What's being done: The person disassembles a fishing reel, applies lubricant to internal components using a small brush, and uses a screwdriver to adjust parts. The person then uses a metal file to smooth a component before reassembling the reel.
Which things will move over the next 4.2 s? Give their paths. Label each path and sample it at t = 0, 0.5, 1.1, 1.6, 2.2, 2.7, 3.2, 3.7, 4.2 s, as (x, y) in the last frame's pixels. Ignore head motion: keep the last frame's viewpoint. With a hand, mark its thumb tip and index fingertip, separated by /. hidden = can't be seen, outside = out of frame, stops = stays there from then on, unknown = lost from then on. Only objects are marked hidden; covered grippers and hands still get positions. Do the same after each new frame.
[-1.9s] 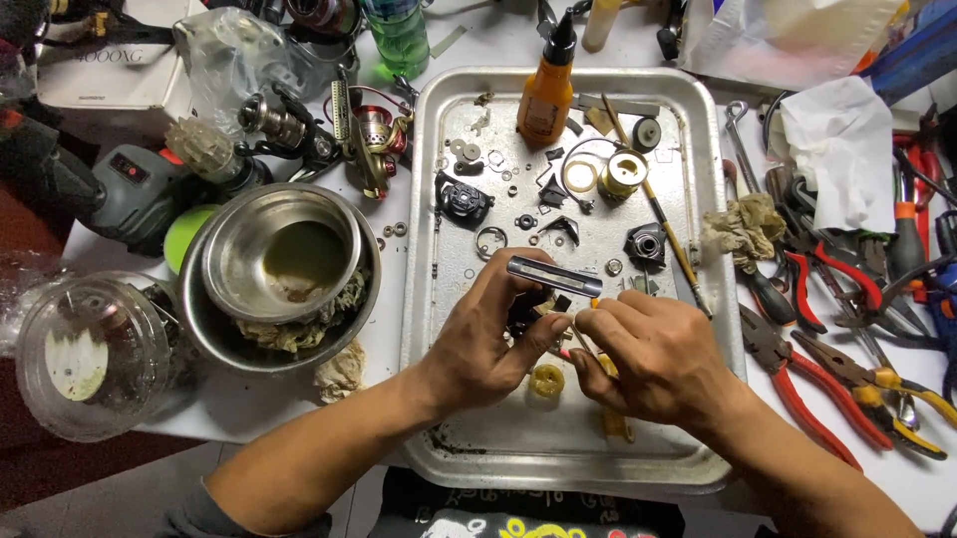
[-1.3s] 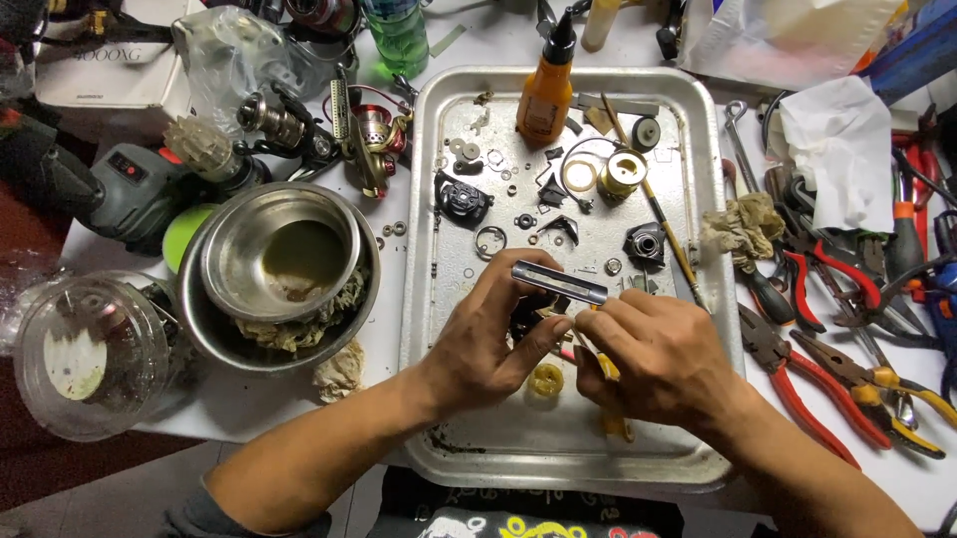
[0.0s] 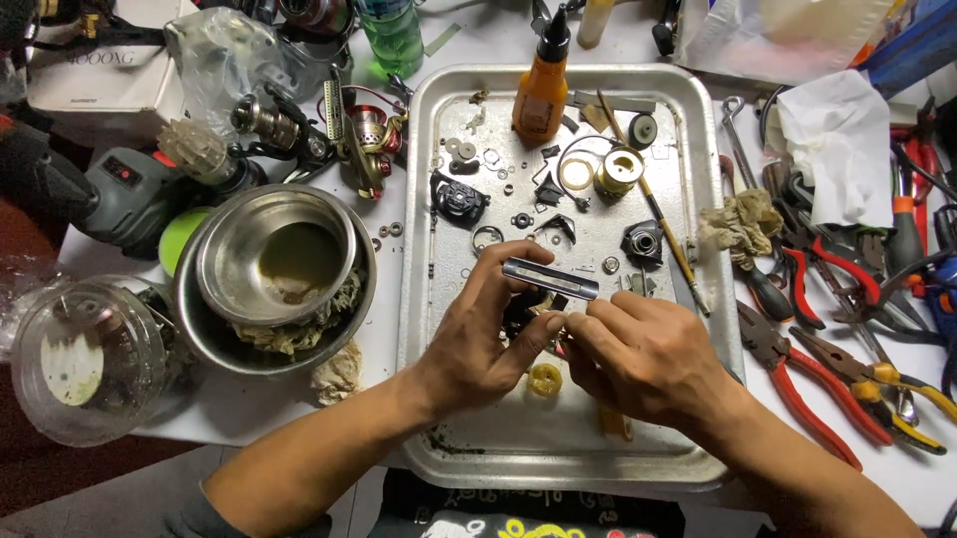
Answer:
right hand: (565, 343)/(572, 324) (565, 346)/(580, 338) (573, 345)/(578, 343) (566, 348)/(578, 338) (569, 347)/(581, 342) (563, 346)/(576, 333) (569, 342)/(579, 335) stops

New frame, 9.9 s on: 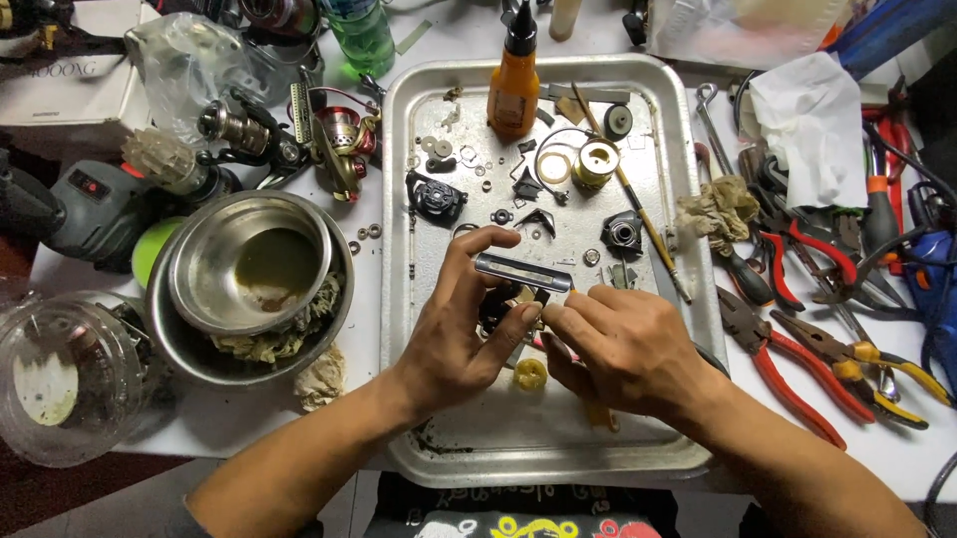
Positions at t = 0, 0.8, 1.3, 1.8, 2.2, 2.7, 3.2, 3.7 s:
black fishing reel body with silver foot: (505, 302) (480, 289) (483, 274) (477, 301) (500, 339) (509, 270) (497, 257) (443, 227)
left hand: (532, 312)/(518, 289) (498, 275)/(500, 251) (471, 254)/(484, 250) (422, 257)/(502, 271) (444, 264)/(574, 295) (414, 245)/(466, 206) (504, 273)/(514, 227) (467, 252)/(455, 195)
right hand: (545, 339)/(553, 322) (564, 346)/(569, 340) outside (525, 361)/(553, 280) (532, 269)/(525, 255) (568, 213)/(595, 240) (584, 245)/(568, 219) (530, 349)/(552, 337)

